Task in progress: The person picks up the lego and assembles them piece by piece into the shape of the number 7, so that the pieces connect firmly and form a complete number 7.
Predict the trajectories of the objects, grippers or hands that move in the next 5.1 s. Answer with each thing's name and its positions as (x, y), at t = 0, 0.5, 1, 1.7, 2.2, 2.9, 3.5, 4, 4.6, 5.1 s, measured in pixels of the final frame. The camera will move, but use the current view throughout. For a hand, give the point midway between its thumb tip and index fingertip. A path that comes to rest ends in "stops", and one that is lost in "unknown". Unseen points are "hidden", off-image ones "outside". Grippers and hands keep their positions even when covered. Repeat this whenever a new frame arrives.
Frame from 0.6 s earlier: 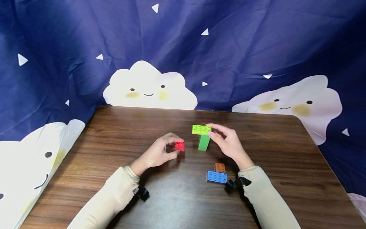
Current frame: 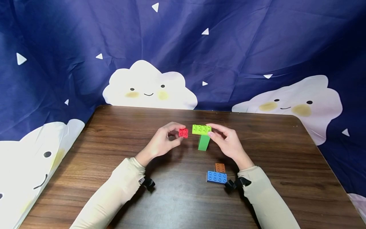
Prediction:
left hand: (188, 134) (191, 131) (193, 130) (196, 129) (196, 131) (197, 131) stops

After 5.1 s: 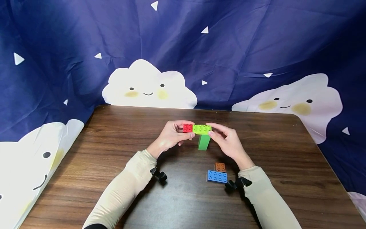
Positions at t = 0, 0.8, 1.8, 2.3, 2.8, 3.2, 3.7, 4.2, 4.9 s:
long blue brick: (217, 176) (217, 176) (217, 176) (217, 176) (217, 176) (217, 176) (215, 173) (214, 164) (206, 149)
right hand: (212, 129) (212, 129) (224, 143) (222, 166) (218, 174) (217, 176) (216, 172) (216, 164) (209, 149)

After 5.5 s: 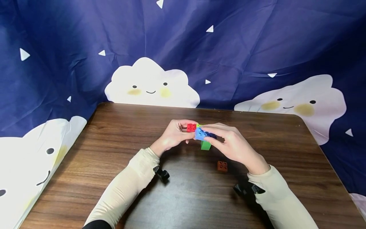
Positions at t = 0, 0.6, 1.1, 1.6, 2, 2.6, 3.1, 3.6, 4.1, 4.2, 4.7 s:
long blue brick: (204, 135) (200, 126) stops
right hand: (208, 135) (202, 126) stops

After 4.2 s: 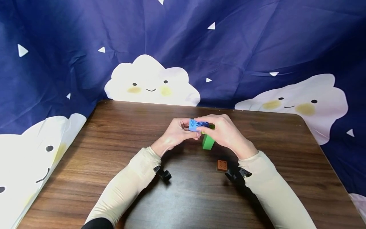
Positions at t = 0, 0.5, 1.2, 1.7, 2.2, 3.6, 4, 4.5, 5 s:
small orange brick: (222, 165) (222, 165) (222, 165) (222, 165) (222, 165) (222, 165) (222, 165) (222, 165) (224, 157)
right hand: (201, 125) (202, 125) (206, 124) (205, 124) (205, 124) (230, 149) (229, 162) (227, 165) (229, 156)

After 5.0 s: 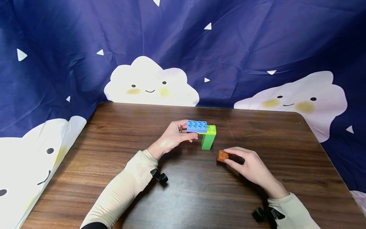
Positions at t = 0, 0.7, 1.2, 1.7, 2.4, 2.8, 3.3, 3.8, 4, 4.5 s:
small orange brick: (223, 156) (224, 137) (218, 128) (214, 127) (213, 127) (212, 127) (213, 127) (212, 126) stops
left hand: (201, 132) (202, 132) (202, 131) (202, 131) (203, 131) (203, 131) (197, 127) (191, 126) stops
right hand: (228, 155) (231, 138) (225, 129) (220, 126) (216, 126) (217, 127) (218, 127) (219, 127) (221, 127) (223, 126)

